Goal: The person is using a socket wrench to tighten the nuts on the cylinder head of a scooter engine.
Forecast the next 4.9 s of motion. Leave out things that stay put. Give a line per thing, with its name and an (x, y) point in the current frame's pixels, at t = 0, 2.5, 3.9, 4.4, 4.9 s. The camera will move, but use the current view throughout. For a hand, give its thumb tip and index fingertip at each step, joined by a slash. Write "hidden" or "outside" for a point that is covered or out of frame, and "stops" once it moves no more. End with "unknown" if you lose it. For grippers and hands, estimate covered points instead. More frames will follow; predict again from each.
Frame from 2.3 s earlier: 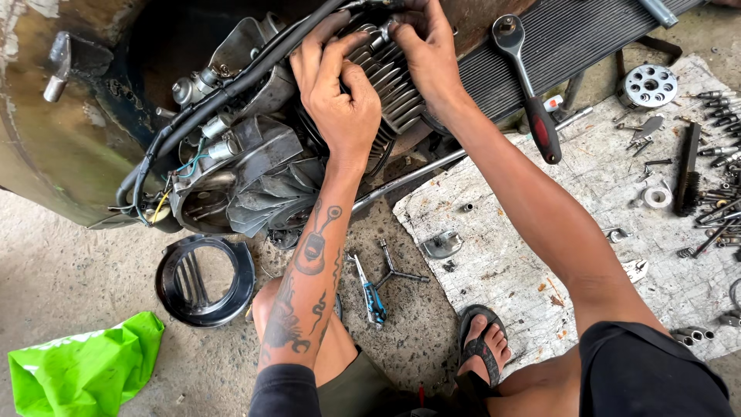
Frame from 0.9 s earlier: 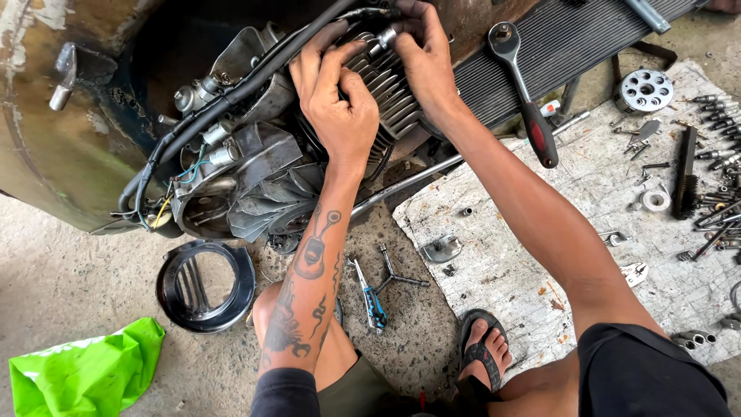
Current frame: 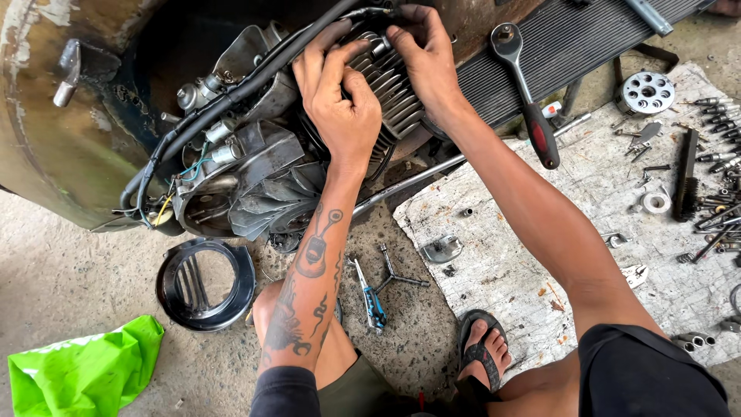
right hand: (393, 28)/(398, 8) (456, 71)/(457, 61) (477, 84)/(482, 78) (478, 100)/(480, 97) (469, 101)/(469, 102)

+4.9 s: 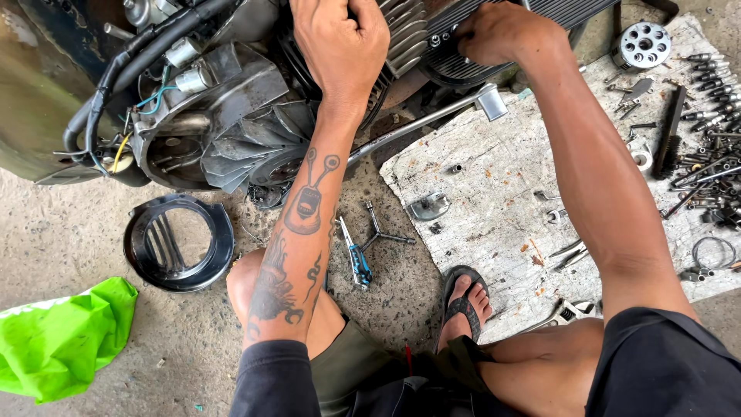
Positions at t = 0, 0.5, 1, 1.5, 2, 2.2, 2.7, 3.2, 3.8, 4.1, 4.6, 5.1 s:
small chrome socket: hidden hidden (461, 63) (466, 62) (472, 64) (469, 70) (468, 65) outside outside outside outside outside
left hand: outside/(365, 16) outside/(365, 17) outside/(366, 16) outside/(367, 13) outside/(366, 18) outside/(367, 18) outside outside outside outside stops
right hand: (471, 38)/(470, 40) (468, 37)/(475, 26) (457, 43)/(462, 27) (460, 42)/(462, 28) (464, 44)/(468, 34) (461, 49)/(465, 44) (465, 39)/(469, 21) outside outside outside outside outside

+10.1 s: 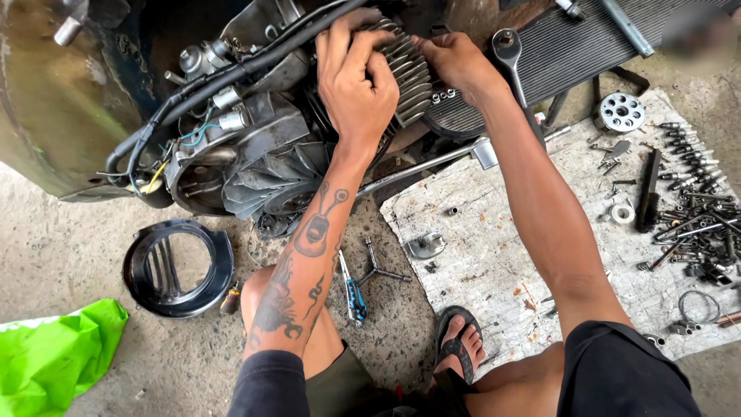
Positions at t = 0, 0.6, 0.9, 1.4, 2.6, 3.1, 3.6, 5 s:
left hand: (365, 42)/(397, 41) (355, 46)/(393, 35) (347, 44)/(388, 43) (327, 46)/(360, 45) (342, 47)/(368, 46) (343, 44)/(373, 46) stops
right hand: (423, 40)/(420, 53) (426, 43)/(420, 46) (422, 39)/(422, 52) (426, 42)/(423, 49) (432, 45)/(419, 43) (426, 46)/(417, 46) (425, 48)/(416, 46) (464, 73)/(471, 68)

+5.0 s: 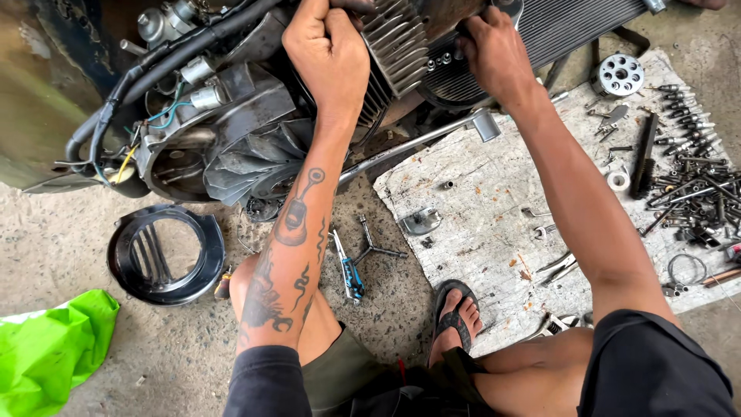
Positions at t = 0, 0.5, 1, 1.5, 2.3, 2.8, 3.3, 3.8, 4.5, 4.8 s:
small chrome socket: hidden hidden hidden (304, 15) outside (300, 10) (301, 8) (308, 3) (310, 12) (314, 25)
finned metal cylinder head: (395, 43) (395, 43) (395, 43) (391, 38) (387, 32) (391, 39) (388, 41) (410, 32) (424, 33) (416, 29)
left hand: (334, 6)/(369, 9) (336, 8)/(371, 17) outside (320, 10)/outside (304, 9)/outside (308, 8)/outside (306, 14)/outside (318, 9)/outside (323, 14)/outside (322, 18)/outside

